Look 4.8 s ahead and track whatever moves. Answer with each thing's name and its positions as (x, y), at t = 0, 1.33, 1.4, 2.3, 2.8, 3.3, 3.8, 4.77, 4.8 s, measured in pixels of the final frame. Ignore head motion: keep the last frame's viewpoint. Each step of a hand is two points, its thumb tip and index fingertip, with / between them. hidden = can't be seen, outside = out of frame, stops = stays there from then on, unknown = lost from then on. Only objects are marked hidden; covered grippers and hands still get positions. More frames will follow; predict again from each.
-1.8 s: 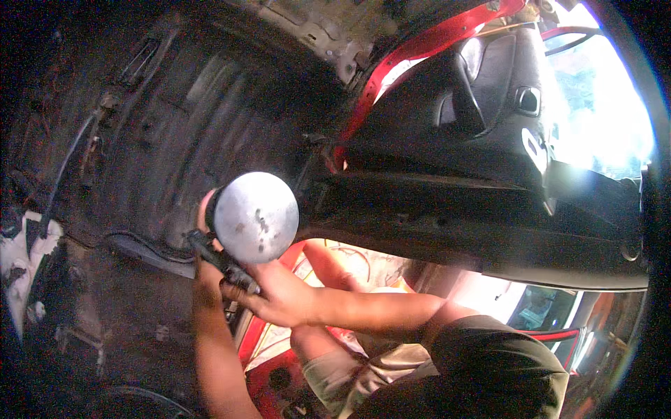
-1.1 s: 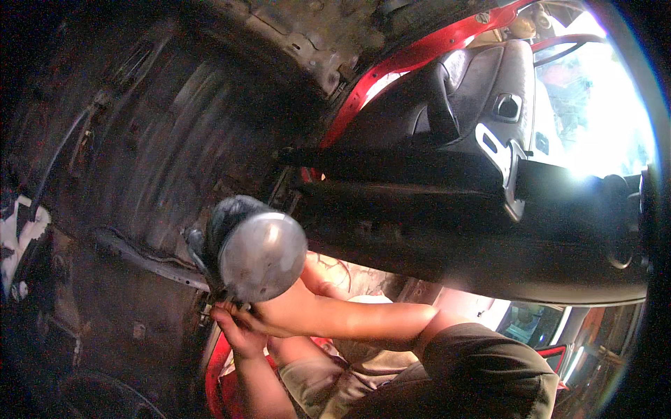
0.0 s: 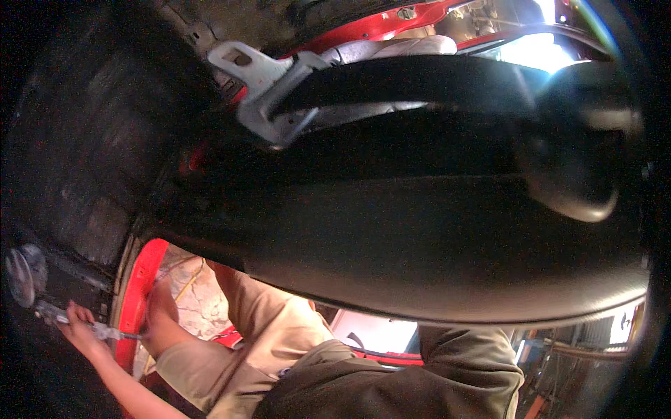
metal paint spray gun with air hose: (40, 295) (23, 250) (26, 268) hidden hidden hidden hidden (92, 332) (94, 332)
red rear car door with window: (409, 50) (366, 94) (335, 96) (417, 96) (417, 96) (417, 96) (392, 88) (373, 124) (370, 126)
canister vacuum cleaner with orange cord: hidden (371, 144) (371, 144) (340, 133) (344, 157) (347, 193) stops
left hand: (67, 301)/(69, 306) (53, 276)/(59, 279) (50, 275)/(55, 279) (50, 251)/(59, 252) (50, 223)/(60, 227) (52, 207)/(62, 214) (42, 233)/(54, 236) unknown
right hand: (404, 180)/(406, 177) (403, 104)/(406, 86) (398, 102)/(402, 85) (360, 135)/(367, 134) (364, 167)/(368, 171) (393, 140)/(395, 144) (407, 82)/(402, 81) (412, 152)/(405, 153) (412, 154)/(406, 155)

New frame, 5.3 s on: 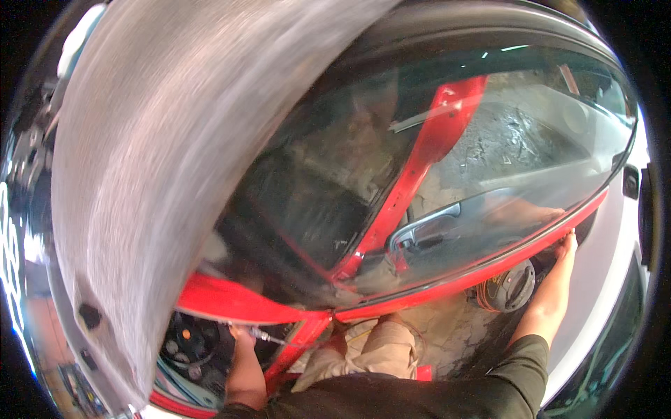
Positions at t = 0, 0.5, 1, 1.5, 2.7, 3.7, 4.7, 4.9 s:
metal paint spray gun with air hose: (252, 331) (253, 304) (278, 325) (281, 310) (258, 263) (261, 194) (268, 191) (272, 189)
red rear car door with window: (472, 241) (454, 256) (454, 256) (454, 256) hidden hidden hidden hidden
left hand: (238, 313)/(240, 312) (268, 314)/(272, 315) (293, 328)/(297, 322) (392, 335)/(398, 326) (341, 327)/(349, 328) (349, 319)/(351, 327) (353, 318)/(357, 325) (354, 319)/(357, 325)
right hand: (572, 225)/(564, 224) (397, 331)/(397, 326) (311, 359)/(299, 327) (298, 336)/(307, 326) (263, 284)/(265, 283) (266, 208)/(273, 206) (272, 205)/(281, 201) (277, 204)/(284, 200)

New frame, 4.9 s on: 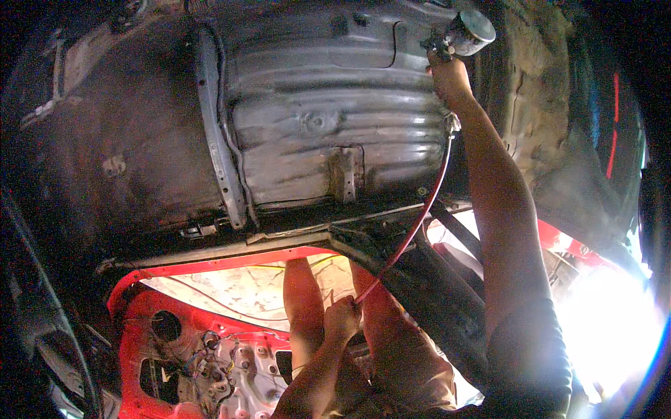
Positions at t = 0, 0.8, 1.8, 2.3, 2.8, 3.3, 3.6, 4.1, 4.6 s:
metal paint spray gun with air hose: (453, 42) (394, 111) (394, 145) (338, 174) (344, 174) (332, 178) (335, 179) (327, 185) (343, 181)
left hand: (361, 302)/(352, 306) (333, 238)/(319, 209) (372, 229)/(381, 222) (346, 250)/(352, 240) (351, 249)/(360, 238) (336, 254)/(349, 245) (342, 250)/(351, 240) (329, 256)/(343, 246) (347, 253)/(355, 243)
right hand: (425, 55)/(432, 64) (371, 137)/(350, 132) (357, 177)/(352, 187) (319, 208)/(327, 210) (324, 210)/(334, 196) (309, 217)/(314, 217) (313, 212)/(322, 205) (306, 222)/(315, 213) (320, 215)/(329, 207)

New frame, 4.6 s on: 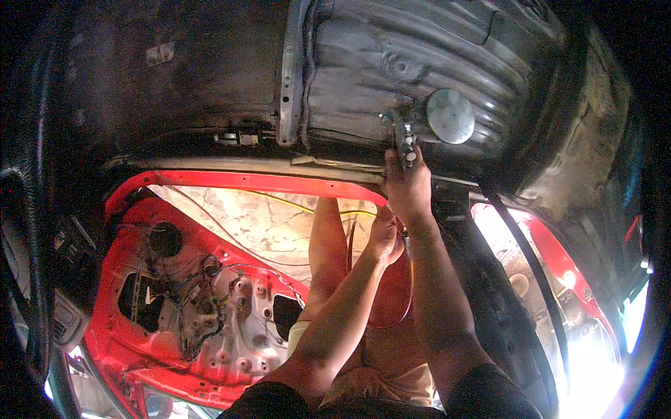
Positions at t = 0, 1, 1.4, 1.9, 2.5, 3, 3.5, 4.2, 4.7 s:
metal paint spray gun with air hose: (419, 128) (394, 131) (409, 134) (389, 132) (425, 127) (430, 126) (430, 127) (410, 130) (419, 138)
left hand: (397, 203)/(408, 196) (377, 210)/(389, 198) (391, 209)/(403, 203) (371, 207)/(382, 198) (398, 198)/(411, 197) (400, 197)/(411, 196) (396, 197)/(408, 194) (385, 203)/(398, 196) (393, 209)/(401, 208)
right hand: (390, 152)/(398, 148) (367, 162)/(374, 159) (383, 159)/(391, 157) (363, 157)/(365, 158) (400, 150)/(408, 148) (405, 150)/(408, 152) (403, 151)/(404, 153) (384, 156)/(383, 160) (395, 165)/(406, 164)

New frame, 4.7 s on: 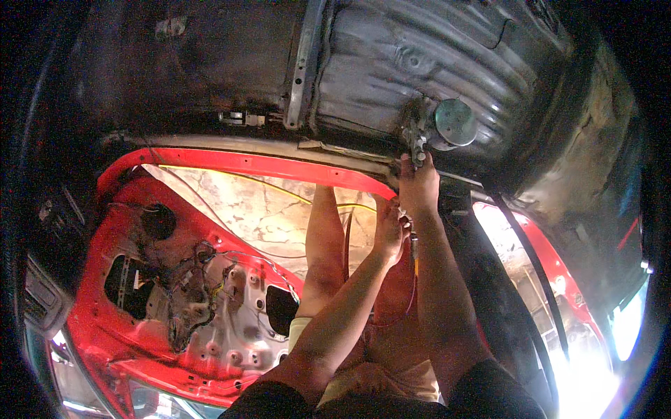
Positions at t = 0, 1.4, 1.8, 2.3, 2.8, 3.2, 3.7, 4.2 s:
metal paint spray gun with air hose: (428, 132) (392, 155) (384, 116) (417, 127) (390, 116) (407, 120) (354, 106) (421, 118)
left hand: (398, 201)/(405, 200) (393, 192)/(381, 181) (383, 194)/(362, 180) (368, 254)/(360, 243) (356, 240)/(349, 231) (362, 242)/(358, 231) (355, 292)/(333, 272) (347, 273)/(329, 264)
right hand: (403, 156)/(413, 157) (387, 181)/(376, 178) (366, 144)/(376, 151) (397, 156)/(405, 167) (373, 146)/(385, 157) (386, 148)/(402, 159) (344, 136)/(360, 148) (402, 142)/(410, 144)

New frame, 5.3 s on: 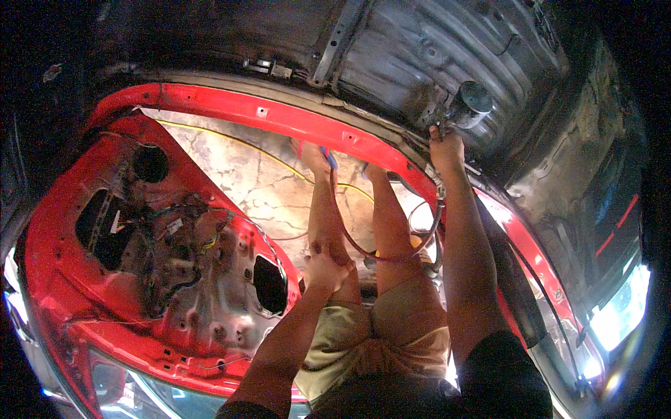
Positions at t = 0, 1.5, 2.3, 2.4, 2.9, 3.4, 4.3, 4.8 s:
metal paint spray gun with air hose: (455, 113) (455, 110) (450, 112) (452, 110) (472, 98) (491, 113) (484, 109) (477, 115)
right hand: (432, 127)/(436, 137) (427, 120)/(432, 130) (422, 122)/(416, 135) (426, 117)/(420, 129) (446, 97)/(441, 103) (463, 109)/(464, 111) (455, 116)/(457, 119) (453, 111)/(451, 115)

